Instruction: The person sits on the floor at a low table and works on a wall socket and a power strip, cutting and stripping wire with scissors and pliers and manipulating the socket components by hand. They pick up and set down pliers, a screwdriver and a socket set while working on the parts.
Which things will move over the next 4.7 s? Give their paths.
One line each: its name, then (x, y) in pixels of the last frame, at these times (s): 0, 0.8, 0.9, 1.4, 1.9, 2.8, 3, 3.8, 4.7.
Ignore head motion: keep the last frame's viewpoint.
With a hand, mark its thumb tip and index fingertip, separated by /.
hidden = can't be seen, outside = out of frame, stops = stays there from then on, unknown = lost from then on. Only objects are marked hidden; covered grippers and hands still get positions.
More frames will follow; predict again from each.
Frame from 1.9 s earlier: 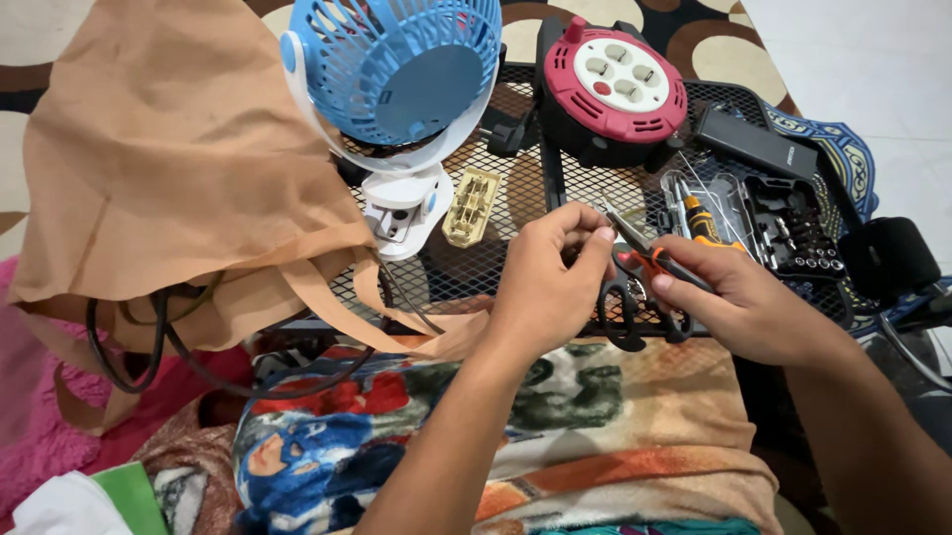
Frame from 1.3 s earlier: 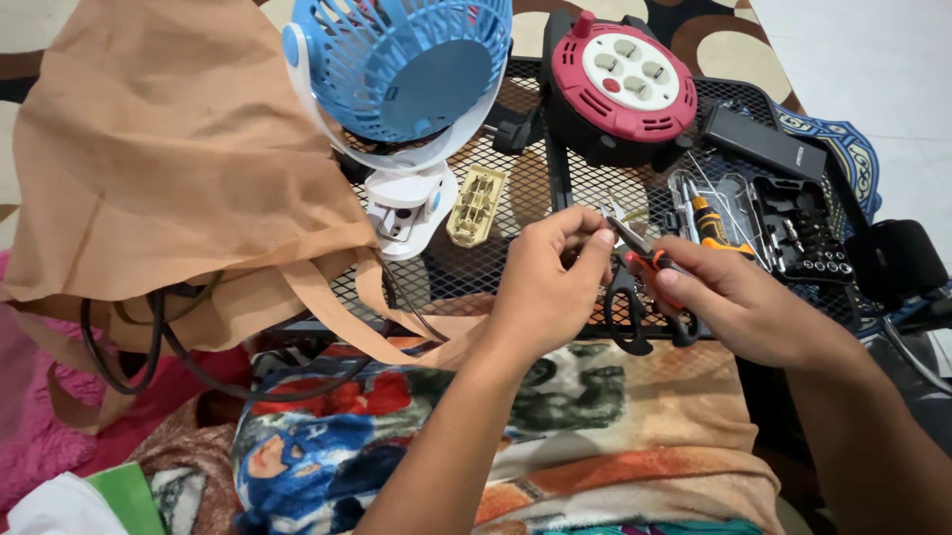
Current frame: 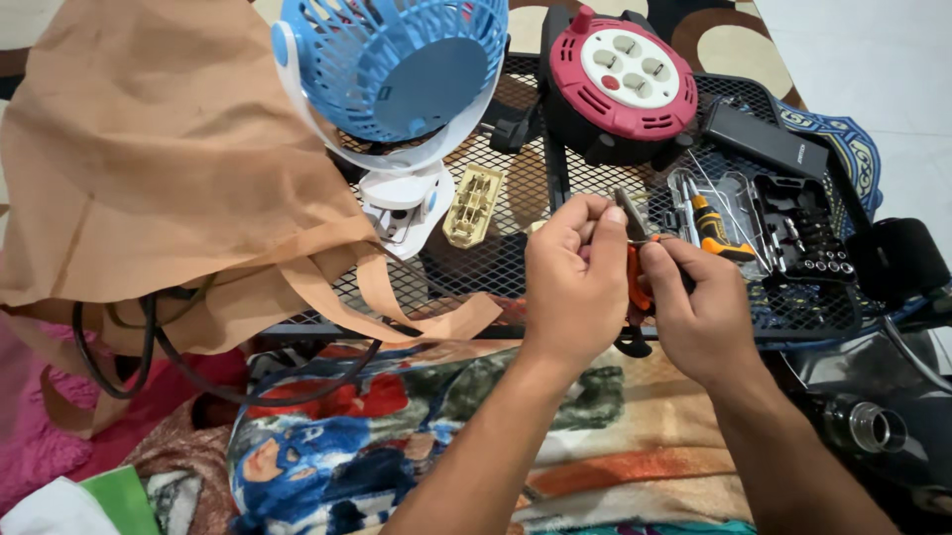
orange-handled needle-nose pliers: (638, 245) (631, 251) (624, 253) (595, 186) (589, 193) stops
black scissors with red pivot: (634, 327) (634, 327) (634, 327) (634, 327) (634, 327) (729, 301) (699, 314) (694, 304) (680, 303)
black electrical cable with exposed wire ends: (622, 230) (616, 249) (603, 245) (561, 208) (578, 212) (589, 222) (620, 229) stops
left hand: (618, 211)/(629, 230) (604, 224)/(611, 241) (597, 223)/(600, 240) (553, 214)/(561, 221) (577, 216)/(584, 232) (593, 228)/(596, 237) (615, 232)/(611, 241) (630, 244)/(624, 251) (622, 243)/(618, 247)
right hand: (648, 251)/(633, 273) (646, 255)/(619, 282) (638, 260)/(618, 289) (601, 204)/(607, 171) (644, 227)/(673, 193) (759, 338)/(716, 286) (741, 353)/(682, 317) (682, 333)/(642, 302) (672, 335)/(638, 310)

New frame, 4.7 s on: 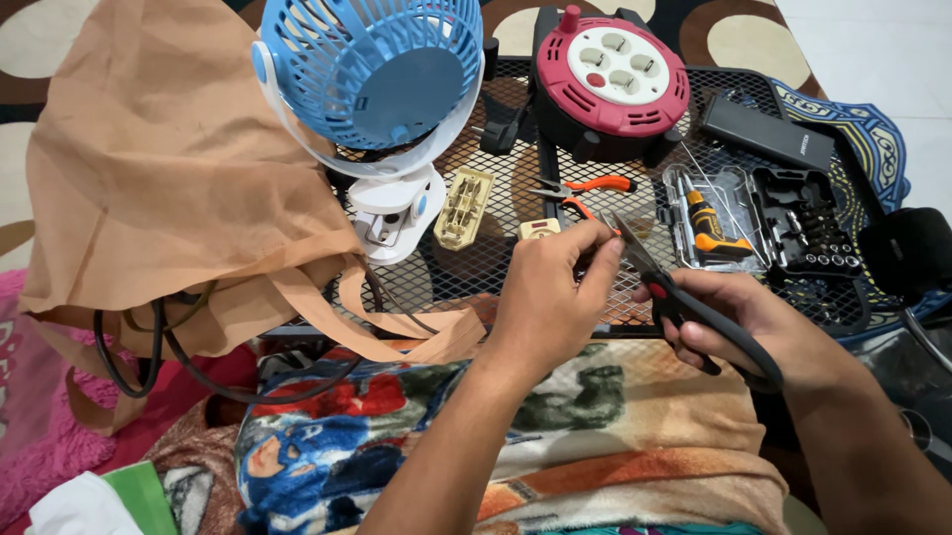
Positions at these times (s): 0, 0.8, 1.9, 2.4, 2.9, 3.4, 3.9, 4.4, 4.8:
black scissors with red pivot: (672, 302) (678, 300) (659, 298) (625, 257) (614, 274) stops
black electrical cable with exposed wire ends: (619, 235) (620, 235) (601, 231) (553, 210) (585, 223) (595, 237) (590, 234) (579, 232) (570, 228)
left hand: (619, 242)/(616, 246) (620, 243)/(615, 248) (596, 232)/(594, 236) (552, 214)/(555, 223) (578, 231)/(580, 235) (586, 245)/(595, 247) (584, 242)/(591, 250) (572, 233)/(574, 241) (566, 231)/(566, 245)
right hand: (676, 334)/(644, 309) (678, 334)/(644, 314) (672, 330)/(639, 312) (648, 292)/(649, 236) (618, 235)/(609, 203) (608, 237)/(602, 230) (603, 241)/(600, 227) (600, 251)/(598, 236) (638, 371)/(624, 335)

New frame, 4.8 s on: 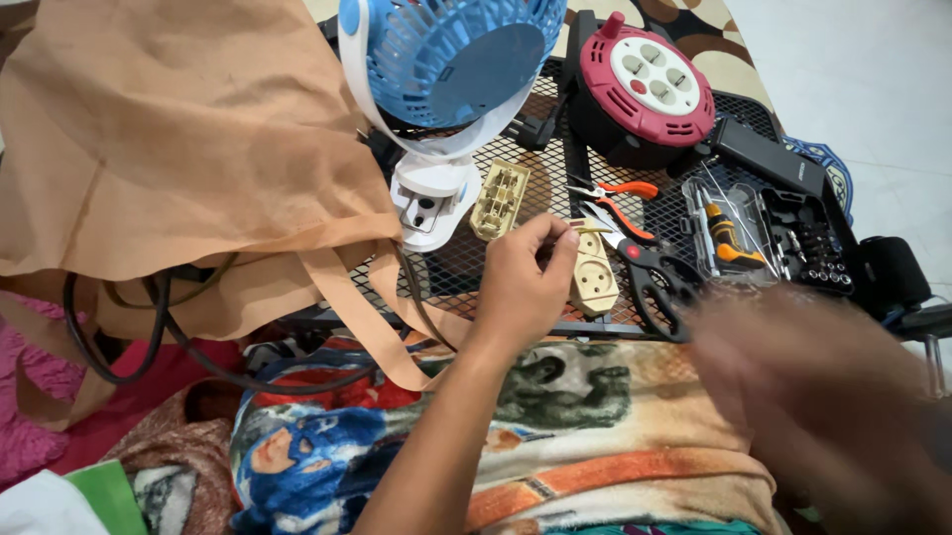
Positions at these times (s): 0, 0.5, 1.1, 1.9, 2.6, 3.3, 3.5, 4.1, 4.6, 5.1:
orange-handled needle-nose pliers: (613, 199) (613, 199) (564, 207) (581, 196) (613, 188) (632, 224) (630, 223) (623, 222) stops
black electrical cable with exposed wire ends: (579, 230) (541, 227) (477, 237) (516, 230) (568, 196) (563, 195) (574, 206) (580, 212) stops
left hand: (576, 233)/(572, 246) (538, 231)/(537, 243) (470, 241)/(473, 248) (516, 232)/(516, 246) (566, 200)/(569, 212) (562, 207)/(568, 216) (571, 211)/(576, 221) (585, 215)/(589, 230) stops
right hand: (688, 368)/(680, 331) outside/(800, 518) (537, 262)/(546, 213) (570, 215)/(582, 170) (596, 184)/(594, 168) (620, 242)/(617, 216) (622, 240)/(617, 210) (615, 238)/(611, 212) (612, 233)/(610, 211) (605, 239)/(608, 218)

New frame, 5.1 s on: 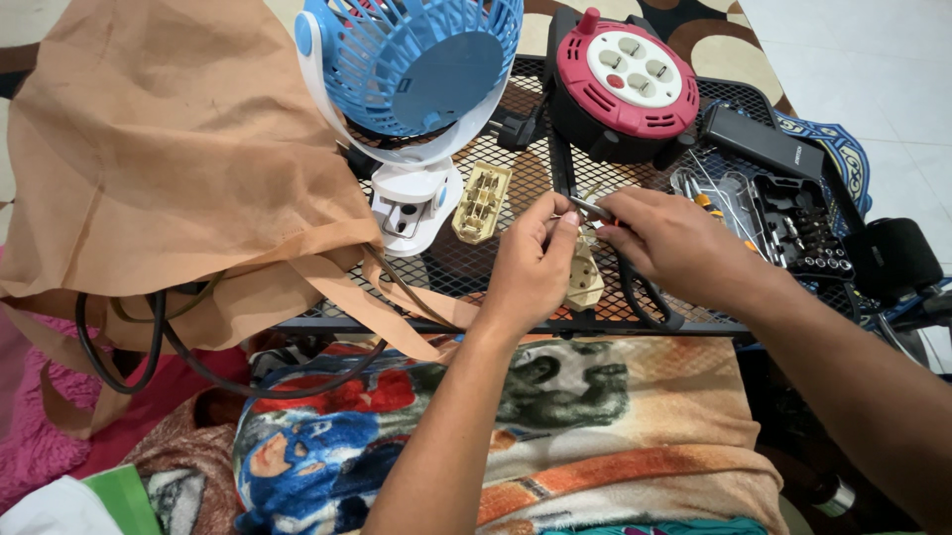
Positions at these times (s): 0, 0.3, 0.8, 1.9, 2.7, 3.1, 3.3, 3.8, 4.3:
orange-handled needle-nose pliers: (608, 218) (596, 218) (589, 224) (589, 219) (601, 235) (616, 224) (608, 228) stops
black electrical cable with exposed wire ends: (573, 213) (571, 215) (558, 217) (563, 212) (577, 219) (595, 212) (587, 215) stops
left hand: (577, 215)/(581, 228) (573, 216)/(581, 233) (558, 219)/(566, 236) (563, 215)/(577, 233) (576, 225)/(588, 249) (593, 219)/(603, 235) (587, 225)/(600, 239) (580, 231)/(600, 244) (583, 233)/(601, 246)
right hand: (600, 236)/(602, 214) (591, 239)/(606, 224) (585, 241)/(599, 230) (579, 225)/(587, 237) (596, 241)/(599, 267) (606, 229)/(621, 239) (598, 232)/(609, 242) (599, 234)/(598, 233) (602, 240)/(602, 242)

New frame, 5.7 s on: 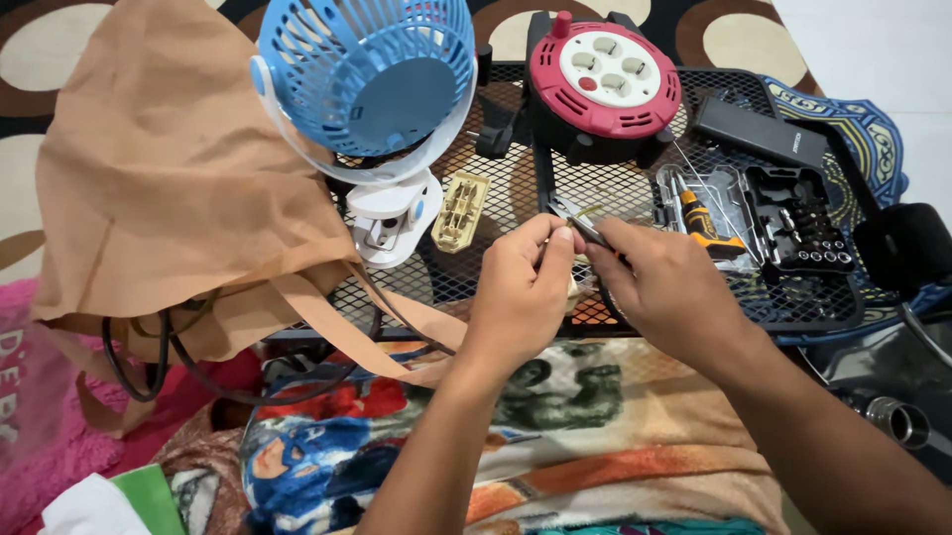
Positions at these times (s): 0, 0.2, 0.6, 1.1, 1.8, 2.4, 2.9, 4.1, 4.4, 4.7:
orange-handled needle-nose pliers: (595, 238) (594, 238) (604, 235) (617, 231) (612, 231) (605, 219) (763, 188) (701, 222) (672, 227) (648, 255)
black electrical cable with exposed wire ends: (570, 224) (568, 223) (575, 222) (587, 221) (591, 221) (587, 213) (516, 280) (557, 275) (574, 262) (612, 251)
left hand: (567, 231)/(580, 253) (566, 231)/(582, 252) (571, 232)/(582, 242) (580, 220)/(593, 236) (586, 223)/(595, 240) (584, 208)/(589, 234) (502, 283)/(523, 273) (575, 268)/(566, 229) (617, 261)/(588, 224) (637, 255)/(611, 252)
right hand: (590, 252)/(607, 252) (587, 253)/(608, 252) (598, 246)/(614, 246) (613, 245)/(631, 250) (608, 247)/(625, 244) (596, 225)/(603, 228) (770, 111)/(756, 130) (697, 207)/(682, 228) (664, 240)/(674, 248) (643, 271)/(655, 259)

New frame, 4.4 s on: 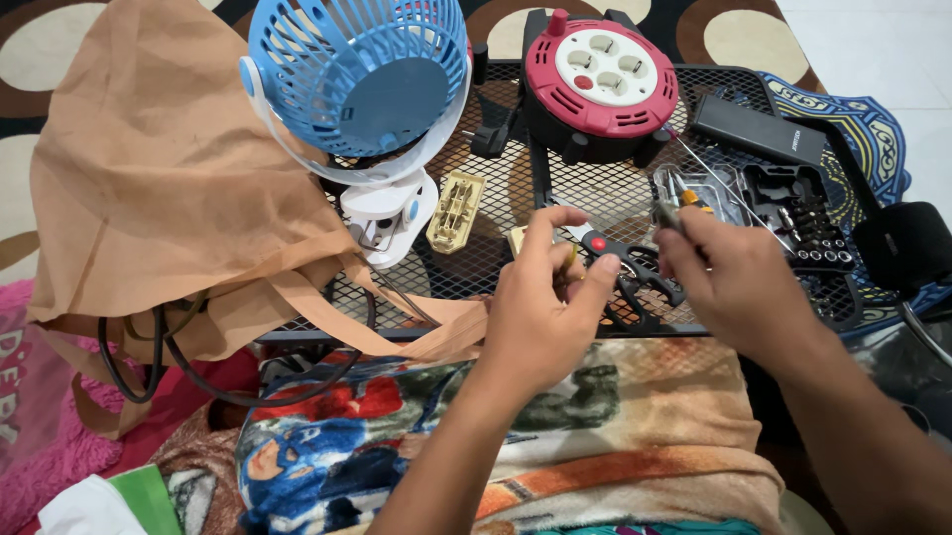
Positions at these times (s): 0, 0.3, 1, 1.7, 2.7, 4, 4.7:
orange-handled needle-nose pliers: (671, 226) (646, 253) (616, 226) (602, 229) stops
black electrical cable with exposed wire ends: (571, 262) (609, 250) (599, 241) (598, 236) (638, 262) (614, 255) (642, 255)
left hand: (614, 260)/(586, 223) (634, 254)/(609, 251) (592, 244)/(587, 258) (593, 239)/(586, 251) (636, 259)/(637, 248) (600, 251)/(582, 213) (616, 248)/(627, 234)
right hand: (663, 238)/(673, 247) (642, 270)/(653, 258) (614, 240)/(621, 214) (628, 265)/(623, 234) (650, 279)/(645, 265) (643, 254)/(626, 248) (662, 261)/(645, 244)

